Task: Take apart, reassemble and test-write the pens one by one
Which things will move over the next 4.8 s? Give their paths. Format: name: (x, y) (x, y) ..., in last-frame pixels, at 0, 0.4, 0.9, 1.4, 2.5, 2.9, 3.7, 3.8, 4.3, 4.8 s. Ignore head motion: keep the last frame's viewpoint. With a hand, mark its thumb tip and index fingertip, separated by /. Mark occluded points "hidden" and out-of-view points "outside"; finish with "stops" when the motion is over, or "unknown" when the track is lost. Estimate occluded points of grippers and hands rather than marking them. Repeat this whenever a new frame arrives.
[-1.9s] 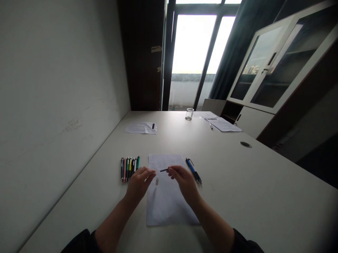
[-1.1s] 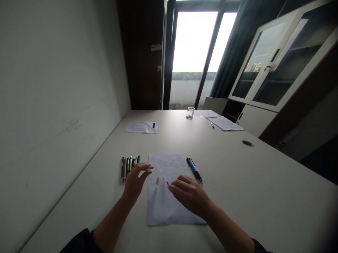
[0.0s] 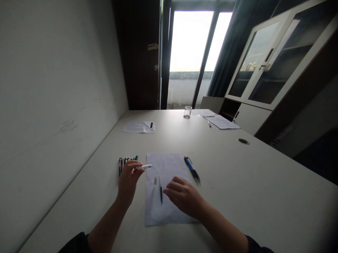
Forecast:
white pen barrel: (144, 167) (154, 169) (161, 177) (163, 179) (167, 180) (174, 174) (170, 177) stops
left hand: (143, 169)/(141, 167) (148, 172)/(146, 169) (155, 181)/(153, 178) (157, 182)/(155, 179) (160, 185)/(161, 180) (155, 178)/(157, 177) (144, 168)/(149, 169) stops
right hand: (168, 193)/(164, 195) (172, 182)/(168, 179) (176, 177)/(172, 175) (175, 180)/(172, 178) (172, 182)/(172, 177) (177, 175)/(175, 173) (169, 181)/(168, 181) stops

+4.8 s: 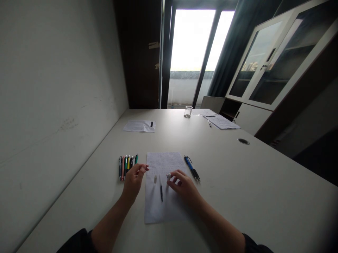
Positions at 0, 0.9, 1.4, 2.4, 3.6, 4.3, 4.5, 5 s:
white pen barrel: (170, 176) (169, 176) (170, 176) (169, 174) (169, 180) (160, 177) (151, 168) (148, 163)
left hand: (145, 166)/(149, 168) (145, 166)/(149, 167) (145, 166)/(149, 167) (146, 167)/(149, 168) (160, 185)/(164, 180) (158, 180)/(160, 177) (151, 171)/(151, 169) (147, 168)/(147, 166)
right hand: (168, 182)/(168, 179) (169, 181)/(168, 179) (169, 181)/(168, 179) (171, 178)/(169, 176) (173, 182)/(171, 174) (174, 180)/(172, 173) (170, 181)/(166, 180) (166, 193)/(161, 192)

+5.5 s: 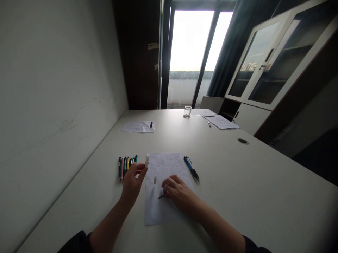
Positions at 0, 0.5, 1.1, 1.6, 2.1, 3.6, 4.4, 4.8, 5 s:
white pen barrel: (146, 164) (148, 166) (152, 169) (153, 170) (155, 172) (156, 174) (150, 168) stops
dark ink refill: (163, 195) (166, 183) (177, 170) (178, 168) (172, 172) (167, 174) (160, 165) stops
left hand: (146, 169)/(146, 167) (148, 169)/(148, 167) (150, 172)/(151, 170) (151, 172)/(152, 171) (152, 174)/(153, 172) (152, 175)/(155, 172) (148, 171)/(150, 167) stops
right hand: (165, 195)/(164, 195) (167, 185)/(164, 183) (182, 171)/(181, 169) (184, 170)/(183, 168) (177, 175)/(176, 172) (176, 174)/(177, 180) (158, 183)/(156, 174) (159, 183)/(157, 174) (156, 183)/(154, 175)

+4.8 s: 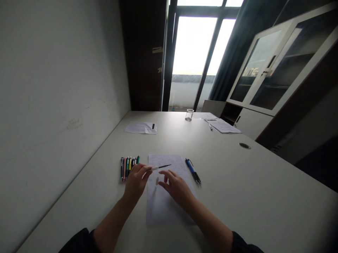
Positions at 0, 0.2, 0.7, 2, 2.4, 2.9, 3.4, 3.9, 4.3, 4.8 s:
white pen barrel: (153, 169) (152, 169) (152, 169) (153, 170) (153, 170) (155, 171) (157, 172) (156, 174) (157, 176) (157, 177)
dark ink refill: (163, 167) (163, 166) (163, 167) (164, 168) (165, 168) (165, 170) (164, 172) (163, 174) (162, 176) (161, 177)
white pen tip section: (157, 181) (157, 181) (162, 179) (179, 166) (179, 166) (177, 168) (172, 172) (170, 175) (169, 177) (167, 177)
left hand: (151, 172)/(153, 168) (150, 171)/(153, 168) (151, 172)/(153, 169) (151, 173)/(153, 169) (151, 172)/(153, 170) (152, 173)/(155, 170) (153, 174)/(156, 171) (153, 175)/(156, 174) (154, 177)/(158, 176) (156, 179)/(159, 177)
right hand: (161, 184)/(159, 175) (158, 184)/(156, 176) (164, 181)/(163, 181) (186, 166)/(184, 165) (185, 166)/(184, 165) (182, 170)/(180, 168) (176, 174)/(175, 172) (174, 176)/(173, 178) (172, 177)/(172, 182) (171, 180)/(171, 181)

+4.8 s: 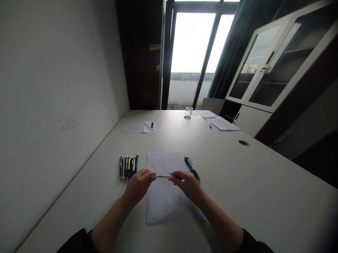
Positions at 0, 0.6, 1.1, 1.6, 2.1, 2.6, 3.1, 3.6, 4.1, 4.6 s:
left hand: (154, 177)/(157, 176) (155, 178)/(158, 175) (155, 177)/(157, 176) (155, 178)/(157, 177) (155, 180)/(157, 179) (154, 180)/(157, 181) (156, 182)/(158, 181) stops
right hand: (169, 178)/(170, 180) (170, 179)/(169, 177) (170, 179)/(170, 178) (170, 179)/(171, 183) (171, 179)/(169, 177) (171, 181)/(170, 179) (170, 183)/(170, 182) (169, 185)/(168, 184) (167, 185)/(168, 181) (168, 182)/(170, 186)

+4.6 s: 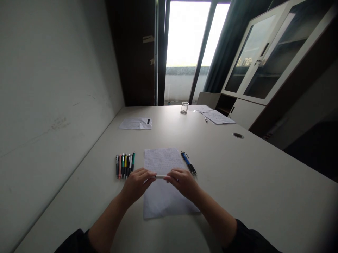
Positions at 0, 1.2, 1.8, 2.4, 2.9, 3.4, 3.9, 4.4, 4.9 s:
right hand: (165, 178)/(167, 181) (165, 176)/(166, 181) (165, 177)/(165, 177) (164, 177)/(163, 175) (165, 177)/(164, 177) (165, 177)/(165, 178) (163, 179)/(163, 177) (164, 178)/(166, 182) (165, 178)/(169, 185)

